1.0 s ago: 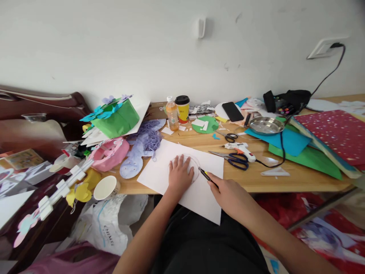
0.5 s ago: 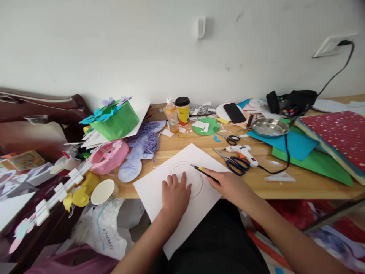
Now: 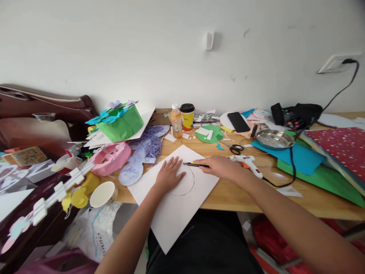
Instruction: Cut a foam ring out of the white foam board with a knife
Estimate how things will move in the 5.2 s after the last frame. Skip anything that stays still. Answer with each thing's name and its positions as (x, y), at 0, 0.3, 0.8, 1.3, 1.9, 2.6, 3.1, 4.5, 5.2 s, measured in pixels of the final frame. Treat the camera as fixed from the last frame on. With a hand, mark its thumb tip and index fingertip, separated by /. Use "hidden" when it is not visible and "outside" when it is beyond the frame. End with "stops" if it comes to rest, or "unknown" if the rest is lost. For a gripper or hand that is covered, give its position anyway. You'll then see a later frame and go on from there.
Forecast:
white foam board: (174, 194) (174, 195) (174, 194) (174, 194) (176, 196) (180, 199) (180, 200) (178, 199) (155, 166)
yellow and black utility knife: (199, 165) (200, 167) (202, 168) (200, 166) (204, 170) (196, 170) (200, 173) (222, 202) (216, 172)
left hand: (184, 173)/(182, 160) (185, 173)/(182, 161) (185, 174)/(182, 161) (185, 174)/(182, 161) (184, 180)/(181, 162) (175, 186)/(174, 174) (176, 186)/(177, 176) (173, 179)/(170, 164) (123, 174)/(123, 166)
right hand: (202, 168)/(193, 164) (203, 170)/(194, 164) (205, 171)/(196, 166) (201, 169)/(194, 165) (204, 170)/(197, 167) (196, 174)/(195, 170) (202, 177)/(202, 177) (224, 198)/(220, 194) (217, 172)/(213, 173)

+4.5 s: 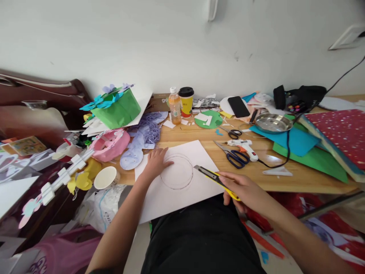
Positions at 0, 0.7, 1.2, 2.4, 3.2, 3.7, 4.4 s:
white foam board: (177, 180) (153, 149) (159, 163) (202, 192) (200, 193) (199, 189) (175, 162)
yellow and black utility knife: (217, 180) (213, 155) hidden hidden hidden hidden hidden
left hand: (172, 163)/(168, 148) (122, 157)/(121, 149) (134, 168)/(137, 160) (169, 166)/(171, 157) (168, 172)/(170, 161) (171, 188)/(174, 179) (168, 183)/(167, 169)
right hand: (219, 177)/(215, 174) (214, 154)/(210, 155) unknown

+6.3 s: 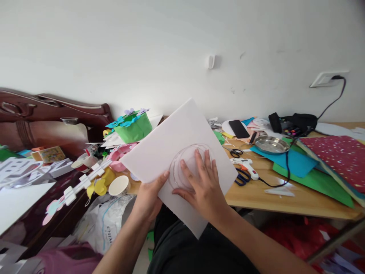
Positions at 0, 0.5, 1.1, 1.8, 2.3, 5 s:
white foam board: (182, 164) (178, 157) (175, 160) (177, 160) (175, 159) (170, 192)
left hand: (165, 171)/(161, 157) (165, 175)/(158, 164) (170, 181)/(160, 170) (173, 182)/(166, 170) (173, 184)/(167, 174) (161, 234)/(167, 204)

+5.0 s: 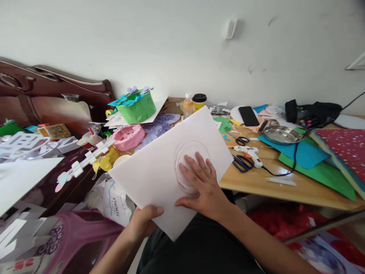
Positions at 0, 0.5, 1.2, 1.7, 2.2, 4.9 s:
white foam board: (172, 171) (173, 169) (187, 160) (189, 166) (189, 156) (146, 145)
left hand: (162, 207)/(168, 182) (158, 207)/(170, 191) (163, 168)/(171, 158) (174, 184)/(178, 174) (174, 166)/(172, 154) (153, 174)/(149, 163)
right hand: (177, 202)/(179, 166) (179, 195)/(182, 165) (189, 177)/(172, 162) (186, 190)/(179, 163) (179, 181)/(178, 152) (220, 166)/(218, 130)

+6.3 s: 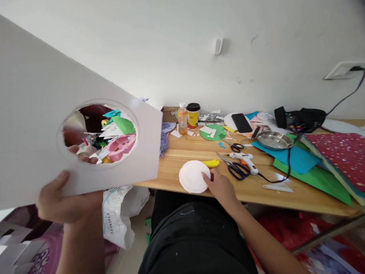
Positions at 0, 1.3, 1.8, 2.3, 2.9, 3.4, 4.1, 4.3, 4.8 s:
white foam board: (71, 126) (133, 97) (135, 103) (140, 104) stops
yellow and black utility knife: (209, 163) (209, 163) (209, 163) (209, 163) (209, 163) (208, 153) (206, 147) (205, 145) (193, 187)
white foam disc: (194, 177) (195, 181) (195, 181) (195, 181) (195, 181) (195, 177) (190, 173) (186, 168) (184, 168)
left hand: (64, 173)/(62, 149) (114, 100)/(97, 93) (125, 98)/(125, 102) (126, 98)/(114, 96) (190, 216)/(194, 216) (190, 193)/(197, 183) (190, 190)/(190, 178) (189, 186)/(190, 175) (189, 181)/(195, 173)

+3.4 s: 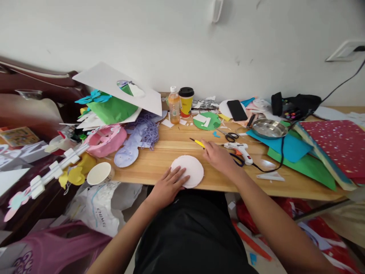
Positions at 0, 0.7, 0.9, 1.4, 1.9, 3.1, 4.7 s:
yellow and black utility knife: (201, 145) (200, 139) (199, 137) (185, 188) (219, 176) (198, 156) hidden
white foam disc: (187, 171) (182, 167) (178, 161) (175, 163) (175, 163) (180, 160) (178, 162)
left hand: (183, 188)/(189, 178) (182, 185)/(183, 173) (181, 181)/(182, 169) (181, 179)/(188, 168) (160, 163)/(155, 156) (179, 172)/(179, 164) (182, 176)/(184, 168)

